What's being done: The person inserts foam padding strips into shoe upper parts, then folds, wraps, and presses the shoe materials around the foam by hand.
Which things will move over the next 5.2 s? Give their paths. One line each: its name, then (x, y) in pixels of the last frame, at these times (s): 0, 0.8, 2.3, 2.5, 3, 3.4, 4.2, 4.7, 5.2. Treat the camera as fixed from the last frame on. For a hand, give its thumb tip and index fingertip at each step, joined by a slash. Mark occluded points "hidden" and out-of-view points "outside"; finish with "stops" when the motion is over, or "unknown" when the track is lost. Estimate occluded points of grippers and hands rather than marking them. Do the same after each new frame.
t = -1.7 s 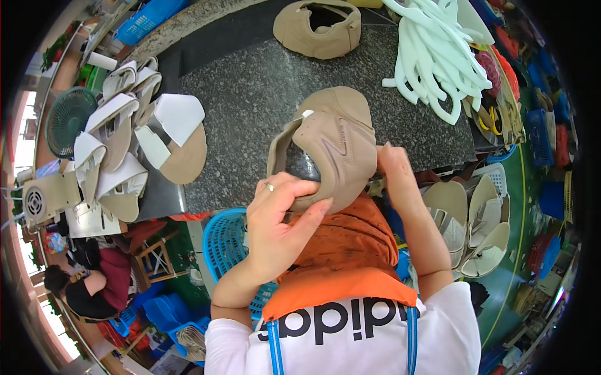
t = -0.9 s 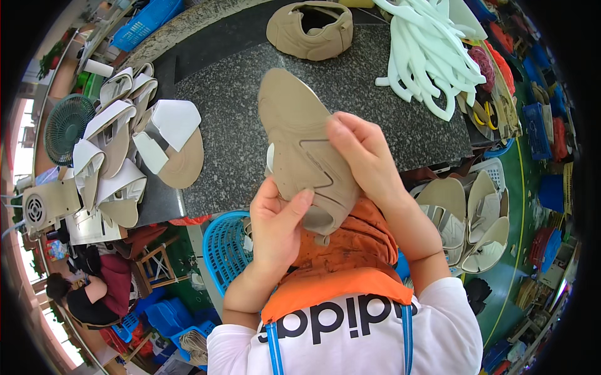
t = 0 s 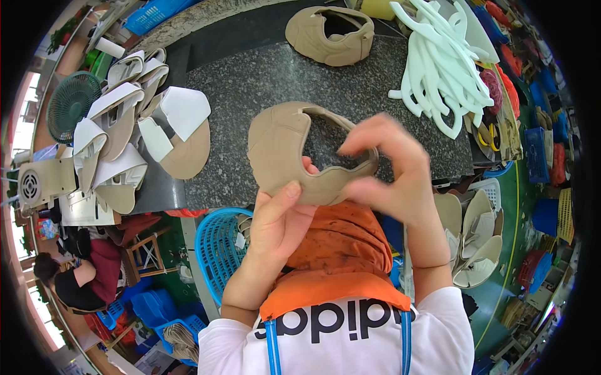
white foam padding strip: hidden hidden hidden hidden (511, 18) (438, 13) (198, 109) (207, 96) (198, 110)
white foam padding strip: hidden hidden hidden hidden (517, 23) (457, 12) (450, 85) (427, 85) (296, 109)
left hand: (290, 188)/(295, 154) (275, 153)/(294, 137) (368, 138)/(382, 104) (444, 97)/(456, 71) (436, 94)/(449, 69) (460, 72)/(452, 53) (189, 118)/(171, 106) (202, 118)/(200, 100) (277, 122)/(282, 123)
right hand: (347, 170)/(352, 143) (330, 196)/(332, 181) (438, 35)/(454, 31) (437, 33)/(450, 26) unknown

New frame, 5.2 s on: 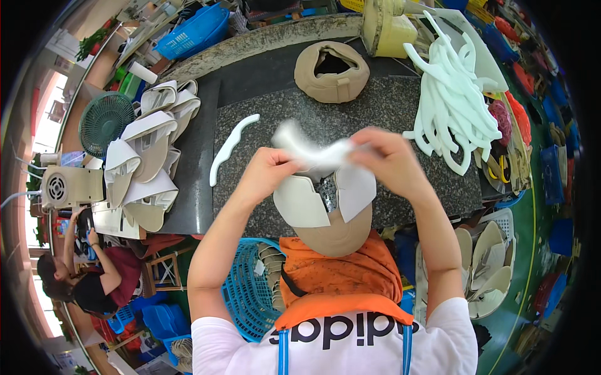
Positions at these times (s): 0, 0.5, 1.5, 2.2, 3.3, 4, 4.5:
tan shoe upper: (332, 72) (332, 72) (340, 70) (344, 65) (343, 63) (337, 70) (337, 70)
tan shoe upper with white lining: (326, 206) (327, 209) (358, 174) (357, 169) (357, 169) (345, 193) (340, 203)
white foam padding strip: (317, 156) (310, 178) (355, 165) (349, 161) (349, 161) (347, 169) (333, 166)
left hand: (301, 163)/(306, 163) (305, 170)/(315, 167) (333, 100)/(334, 81) (341, 103)/(340, 86) (340, 99)/(340, 88) (309, 194)/(315, 155) (319, 176)/(326, 162)
right hand: (350, 156)/(348, 148) (316, 175)/(326, 171) (373, 170)/(380, 160) (354, 93)/(356, 77) (352, 84)/(354, 80) (389, 163)/(381, 150) (352, 165)/(362, 163)

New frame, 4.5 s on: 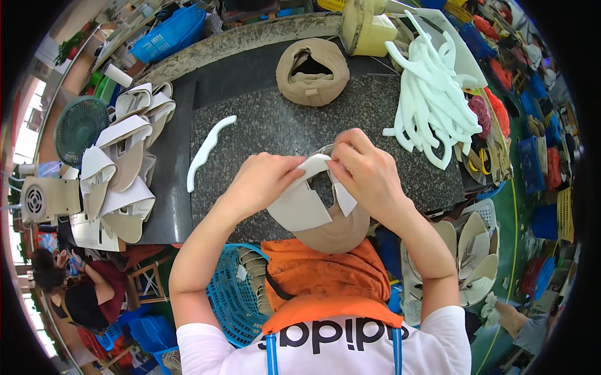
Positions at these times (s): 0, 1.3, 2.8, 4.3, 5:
tan shoe upper with white lining: (321, 202) (325, 156) (327, 196) (284, 184) (286, 182)
white foam padding strip: (314, 165) (291, 182) (298, 195) (296, 154) (298, 152)
left hand: (299, 176)/(304, 162) (285, 167)/(289, 141) (302, 159)/(310, 153) (300, 169)/(283, 155) (289, 166)/(287, 154)
right hand: (333, 163)/(342, 161) (306, 160)/(311, 116) (324, 147)/(330, 137) (319, 163)/(315, 149) (313, 153)/(312, 147)

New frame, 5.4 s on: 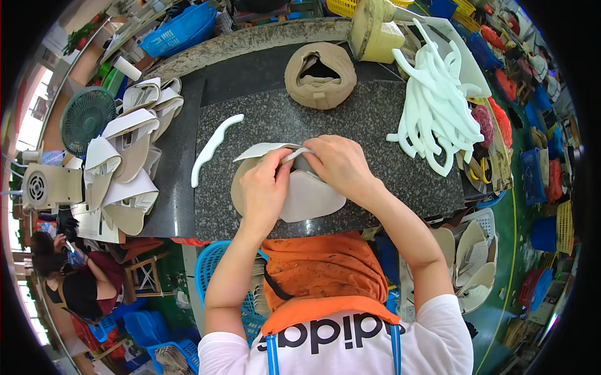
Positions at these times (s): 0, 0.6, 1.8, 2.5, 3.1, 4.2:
tan shoe upper with white lining: (291, 185) (293, 186) (275, 165) (306, 141) (284, 167) (273, 177)
left hand: (289, 162)/(287, 153) (286, 155)/(283, 140) (268, 182)/(278, 156) (301, 192)/(296, 160) (295, 205)/(288, 153) (233, 202)/(260, 160)
right hand: (313, 153)/(317, 153) (304, 157)/(310, 157) (294, 185)/(291, 170) (342, 100)/(334, 112) (299, 131)/(319, 139) (298, 209)/(303, 184)

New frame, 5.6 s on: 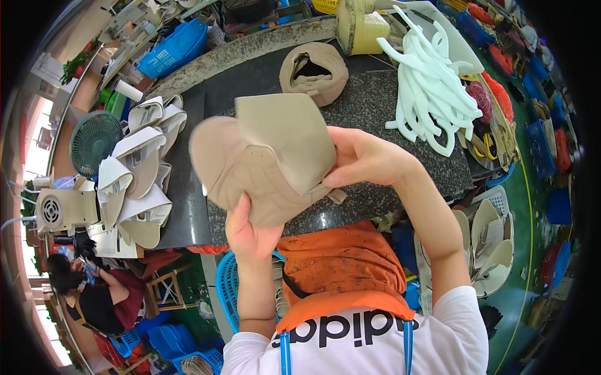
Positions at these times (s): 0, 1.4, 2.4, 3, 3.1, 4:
tan shoe upper with white lining: (268, 157) (272, 180) (317, 176) (318, 180) (316, 178) (320, 191)
left hand: (238, 196)/(251, 160) (273, 199)/(264, 166) (300, 208)/(302, 180) (304, 237)/(311, 218) (280, 232)/(280, 209) (306, 212)/(296, 173)
right hand: (318, 173)/(291, 150) (301, 197)/(329, 194) (365, 191)/(364, 173) (347, 192)/(339, 187) (356, 193)/(345, 186) (329, 196)/(311, 182)

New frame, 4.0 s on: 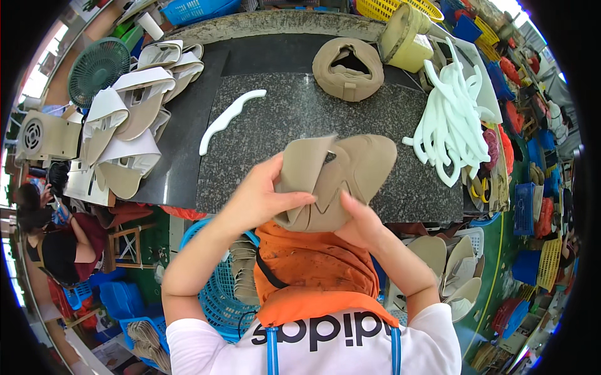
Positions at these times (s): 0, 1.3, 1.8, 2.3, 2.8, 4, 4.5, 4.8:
tan shoe upper with white lining: (331, 183) (356, 161) (366, 161) (377, 173) (379, 184) (393, 157) (313, 156) (313, 167)
left hand: (315, 200)/(312, 159) (332, 170)/(335, 160) (349, 193)/(346, 181) (346, 185)/(337, 172) (346, 191)/(340, 189) (336, 200)/(338, 194) (325, 184)/(344, 142) (294, 189)/(310, 140)
right hand: (338, 191)/(319, 171) (360, 187)/(366, 151) (374, 182)/(374, 147) (365, 187)/(372, 152) (371, 195)/(375, 154) (355, 201)/(358, 167) (327, 167)/(327, 158) (336, 185)/(324, 172)

